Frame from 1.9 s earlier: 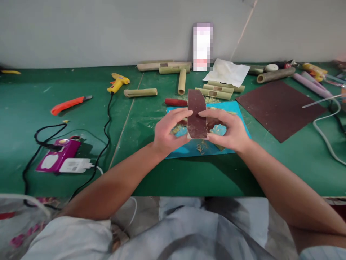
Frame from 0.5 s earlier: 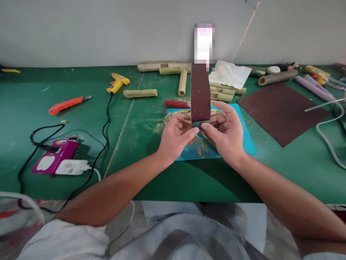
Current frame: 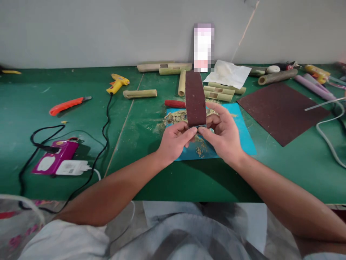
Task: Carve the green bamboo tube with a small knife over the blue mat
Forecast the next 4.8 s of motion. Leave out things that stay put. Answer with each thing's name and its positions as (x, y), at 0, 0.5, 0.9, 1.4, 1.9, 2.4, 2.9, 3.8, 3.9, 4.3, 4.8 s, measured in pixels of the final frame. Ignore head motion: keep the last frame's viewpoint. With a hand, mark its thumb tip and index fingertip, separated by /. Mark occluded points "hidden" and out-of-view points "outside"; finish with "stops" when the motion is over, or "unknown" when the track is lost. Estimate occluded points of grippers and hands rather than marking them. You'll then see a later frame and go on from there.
long dark red sandpaper strip: (195, 98) (193, 111) (193, 104) (192, 110) (197, 114) (191, 112) (194, 111) (180, 99) (179, 91) (185, 116) (182, 116)
left hand: (199, 128)/(191, 140) (196, 126)/(188, 138) (197, 127)/(186, 138) (198, 131)/(187, 143) (198, 131)/(191, 142) (197, 129)/(188, 142) (197, 130)/(194, 141) (193, 130)/(185, 139) (193, 130)/(185, 139) (187, 121)/(182, 129) (189, 124)/(183, 132)
right hand: (199, 128)/(206, 105) (194, 130)/(200, 123) (196, 129)/(205, 137) (196, 129)/(205, 136) (197, 131)/(209, 137) (195, 133)/(203, 137) (197, 129)/(208, 136) (196, 127)/(205, 138) (196, 129)/(204, 138) (196, 135)/(198, 136) (193, 135)/(196, 143)

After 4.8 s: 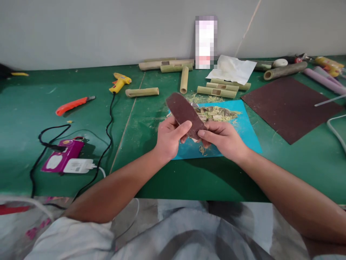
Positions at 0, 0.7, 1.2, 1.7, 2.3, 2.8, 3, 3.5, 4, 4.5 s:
long dark red sandpaper strip: (184, 113) (169, 106) (151, 94) (142, 102) (148, 101) stops
small dark sandpaper piece: hidden hidden (214, 115) (222, 109) (201, 124) (193, 121) (195, 122) (192, 121) (196, 127) (194, 129)
left hand: (192, 122)/(186, 130) (197, 124)/(189, 135) (179, 101)/(175, 113) (163, 83)/(168, 102) (202, 127)/(201, 125) (196, 121)/(195, 122) (198, 122)/(197, 123) (195, 122)/(194, 122) (198, 125)/(204, 121) (200, 128)/(202, 126)
right hand: (196, 133)/(200, 142) (197, 135)/(206, 142) (211, 117)/(219, 126) (219, 109)/(222, 118) (203, 123)/(204, 128) (219, 128)/(222, 125) (220, 132)/(221, 127) (215, 142)/(222, 140) (216, 143)/(219, 141) (214, 141)/(217, 140)

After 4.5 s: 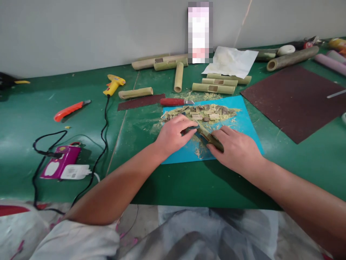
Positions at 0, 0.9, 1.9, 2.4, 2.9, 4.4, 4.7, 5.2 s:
left hand: (195, 129)/(197, 126) (194, 125)/(197, 124) (194, 126)/(196, 124) (201, 133)/(199, 134) (200, 133)/(198, 135) (203, 139)/(201, 141) (202, 139)/(201, 139) (199, 134)/(199, 133)

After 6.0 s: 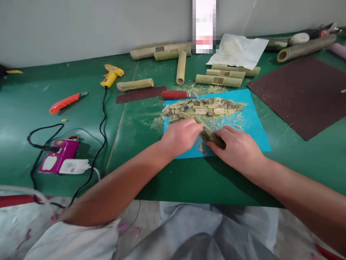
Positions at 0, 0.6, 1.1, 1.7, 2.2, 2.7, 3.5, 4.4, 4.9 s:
left hand: (206, 134)/(204, 135) (206, 134)/(204, 135) (205, 132)/(202, 135) (203, 132)/(202, 133) (200, 126)/(201, 126) (198, 123)/(198, 125) (200, 124)/(199, 126) (199, 126)/(200, 125) (199, 124)/(200, 123)

